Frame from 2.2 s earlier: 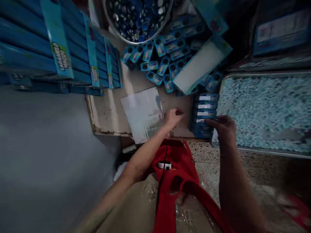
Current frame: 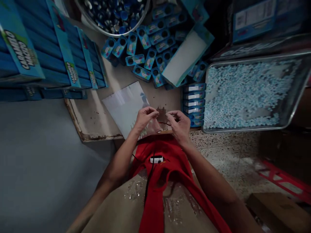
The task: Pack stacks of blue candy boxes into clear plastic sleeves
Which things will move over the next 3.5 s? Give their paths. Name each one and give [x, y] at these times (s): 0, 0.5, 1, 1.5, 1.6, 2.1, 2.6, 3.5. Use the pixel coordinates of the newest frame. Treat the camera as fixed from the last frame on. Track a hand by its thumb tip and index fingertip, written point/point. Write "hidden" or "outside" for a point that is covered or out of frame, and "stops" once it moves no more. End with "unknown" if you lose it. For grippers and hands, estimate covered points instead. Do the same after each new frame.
shiny sticker sheet: [128, 109] [128, 109] [128, 109] [128, 109] [128, 109] [128, 109] [128, 109] [136, 115]
small shiny sticker strip: [163, 114] [191, 118] [190, 116] [194, 116] [195, 116] hidden hidden hidden
left hand: [159, 112]/[156, 113] [188, 118]/[184, 120] [187, 115]/[183, 118] [186, 118]/[183, 117] [192, 126]/[189, 121] [188, 125]/[185, 127] [186, 120]/[181, 122] [127, 121]/[117, 120]
right hand: [167, 113]/[166, 116] [200, 116]/[197, 118] [196, 113]/[198, 115] unknown

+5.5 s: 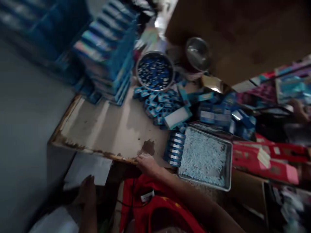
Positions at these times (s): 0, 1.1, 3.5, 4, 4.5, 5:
shiny sticker sheet: [89, 170] [87, 181] [87, 181] [87, 181] [87, 181] [84, 201]
left hand: [93, 174]/[96, 172] [118, 150]/[115, 146] unknown
right hand: [138, 167]/[137, 163] [177, 163]/[173, 160] [124, 150]/[127, 147] [127, 145]/[129, 139] [130, 140]/[131, 136] [127, 141]/[129, 137]

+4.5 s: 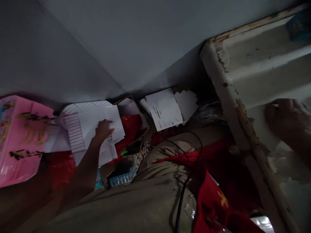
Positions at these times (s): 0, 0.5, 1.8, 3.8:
shiny sticker sheet: [164, 109] [161, 105] [163, 100] hidden
right hand: [268, 106]/[270, 103] [269, 101]/[270, 100] [268, 91]/[265, 92] outside

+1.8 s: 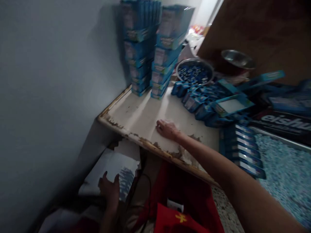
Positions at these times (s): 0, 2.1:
left hand: [118, 172]/[113, 164] [176, 78]/[168, 73]
right hand: [157, 128]/[158, 127] [223, 74]/[220, 78]

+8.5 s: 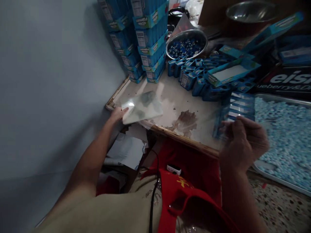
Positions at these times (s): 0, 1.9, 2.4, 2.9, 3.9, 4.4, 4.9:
stack of blue candy boxes: [237, 115] hidden [184, 124] [180, 133] [184, 138] stops
single clear plastic sleeve: hidden hidden [229, 93] [196, 94] [199, 103] [193, 105] [193, 103]

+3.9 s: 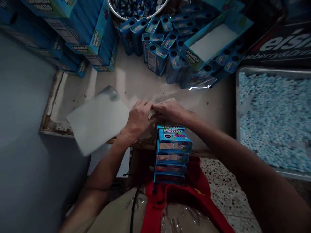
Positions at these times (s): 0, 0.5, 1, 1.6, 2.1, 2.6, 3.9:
stack of blue candy boxes: [172, 154] [172, 154] [172, 154] [172, 154] [172, 154] [172, 154] [174, 137]
single clear plastic sleeve: [177, 100] [171, 105] [171, 105] [181, 105] [167, 108] [169, 118] [178, 138]
left hand: [151, 115]/[152, 111] [150, 110]/[153, 114] [155, 121]/[153, 127] [154, 138]/[157, 137] [150, 141]/[148, 141] [153, 145]/[151, 148] [165, 174]/[158, 147]

